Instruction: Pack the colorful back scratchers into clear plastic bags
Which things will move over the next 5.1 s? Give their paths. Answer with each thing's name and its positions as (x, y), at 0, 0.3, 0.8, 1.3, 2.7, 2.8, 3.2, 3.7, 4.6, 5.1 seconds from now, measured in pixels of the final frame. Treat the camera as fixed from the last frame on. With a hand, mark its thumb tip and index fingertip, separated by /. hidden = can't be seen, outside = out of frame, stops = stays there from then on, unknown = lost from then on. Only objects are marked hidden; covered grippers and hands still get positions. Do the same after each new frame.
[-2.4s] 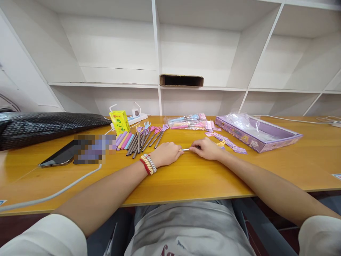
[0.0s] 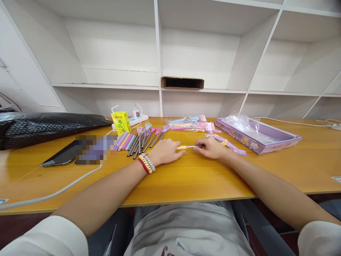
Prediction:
right hand: (196, 149)/(195, 149) (195, 149)/(195, 150) (194, 150)/(195, 151) (193, 152)/(194, 153) (195, 146)/(199, 148) (195, 147)/(198, 150) (190, 151)/(194, 153) (194, 148)/(194, 149) (191, 151)/(194, 156) (194, 150)/(196, 153)

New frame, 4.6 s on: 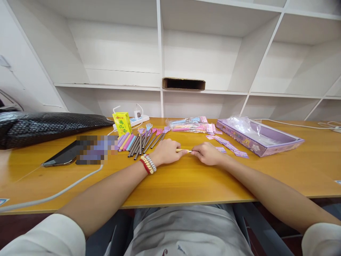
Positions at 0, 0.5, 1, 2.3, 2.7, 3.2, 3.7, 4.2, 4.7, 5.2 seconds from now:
left hand: (187, 150)/(176, 154) (184, 149)/(173, 153) (185, 151)/(173, 156) (187, 154)/(177, 155) (188, 155)/(178, 156) (186, 154)/(180, 155) (185, 151)/(188, 148) (188, 154)/(187, 154) stops
right hand: (192, 153)/(195, 157) (195, 151)/(197, 155) (194, 153)/(198, 157) (193, 154)/(195, 157) (198, 156)/(197, 158) (195, 155)/(194, 156) (195, 151)/(192, 150) (193, 152)/(191, 151) stops

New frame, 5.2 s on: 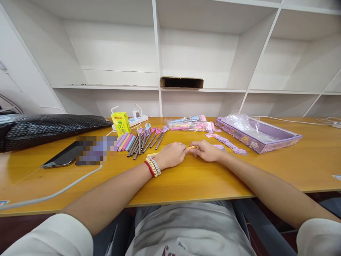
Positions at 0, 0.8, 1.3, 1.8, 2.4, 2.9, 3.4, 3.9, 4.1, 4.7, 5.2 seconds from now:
yellow telescopic back scratcher: (188, 148) (191, 142) (201, 135) (205, 130) (209, 130) (213, 128) (212, 127) (209, 126) (207, 124) stops
left hand: (189, 151)/(185, 154) (190, 146)/(184, 149) (185, 145)/(180, 145) (179, 145)/(168, 145) (168, 142)/(159, 144) (168, 133)/(165, 134) (165, 131)/(160, 131) (162, 130)/(157, 130) (161, 129)/(154, 129) (157, 133)/(152, 135) (153, 130)/(151, 129)
right hand: (191, 151)/(191, 152) (203, 139)/(205, 142) (230, 123)/(234, 128) (253, 115)/(252, 119) (277, 116)/(275, 119) (291, 120)/(285, 121) unknown

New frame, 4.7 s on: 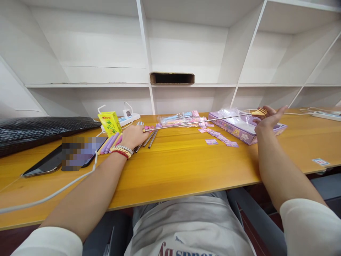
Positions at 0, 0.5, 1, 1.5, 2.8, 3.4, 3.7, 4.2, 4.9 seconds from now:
yellow telescopic back scratcher: (197, 122) (197, 120) (197, 124) (195, 126) (177, 143) (178, 145) (178, 144) (178, 143) (179, 141)
left hand: (149, 131)/(144, 133) (144, 128)/(142, 127) (143, 132)/(140, 132) (156, 136)/(152, 136) (173, 145)/(169, 146) (178, 147)/(174, 147) (178, 146)/(175, 147) (177, 145)/(175, 146) (179, 144)/(175, 145)
right hand: (288, 107)/(264, 106) (285, 107)/(265, 109) (284, 108)/(265, 111) (242, 110)/(239, 112) (182, 143)/(183, 144) (187, 146)/(185, 143) (188, 148)/(185, 139) (190, 147)/(186, 138) (188, 145)/(190, 142)

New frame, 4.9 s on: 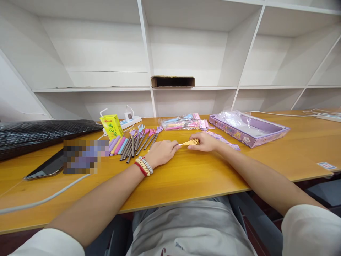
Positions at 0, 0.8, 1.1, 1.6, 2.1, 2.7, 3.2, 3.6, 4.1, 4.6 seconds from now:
yellow telescopic back scratcher: (180, 144) (179, 126) (177, 122) (181, 116) (180, 114) (180, 114) (180, 117) (181, 119) (175, 128) (176, 140)
left hand: (180, 147)/(177, 148) (161, 128)/(159, 129) (152, 126)/(151, 126) (137, 120)/(139, 120) (124, 120)/(127, 117) (127, 120)/(131, 117) (130, 124)/(132, 122) (130, 124)/(132, 123) (157, 131)/(155, 131) (173, 143)/(170, 143)
right hand: (189, 148)/(192, 145) (204, 128)/(203, 124) (215, 123)/(216, 119) (235, 116)/(234, 111) (246, 113)/(248, 107) (246, 114)/(249, 106) (242, 112)/(247, 106) (248, 113)/(247, 112) (203, 119)/(205, 126) (184, 143)/(187, 144)

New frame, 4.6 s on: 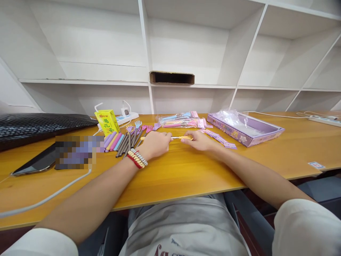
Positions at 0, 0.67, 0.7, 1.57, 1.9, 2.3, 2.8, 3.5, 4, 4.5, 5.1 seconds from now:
yellow telescopic back scratcher: (174, 138) (175, 135) (175, 133) (179, 116) (174, 133) (177, 145) (177, 150) (178, 148) stops
left hand: (171, 140)/(167, 140) (173, 138)/(169, 137) (171, 136)/(168, 135) (141, 120)/(141, 120) (173, 136)/(169, 135) (181, 148)/(169, 149) (179, 151)/(170, 154) (178, 150)/(174, 149) (177, 149)/(175, 149) (179, 150)/(174, 150) (180, 151)/(176, 150)
right hand: (182, 141)/(185, 142) (184, 139)/(182, 137) (185, 137)/(183, 135) (228, 116)/(227, 113) (181, 136)/(180, 133) (207, 122)/(207, 128) (209, 146)/(207, 140) (183, 154)/(187, 152) (184, 149)/(187, 151) stops

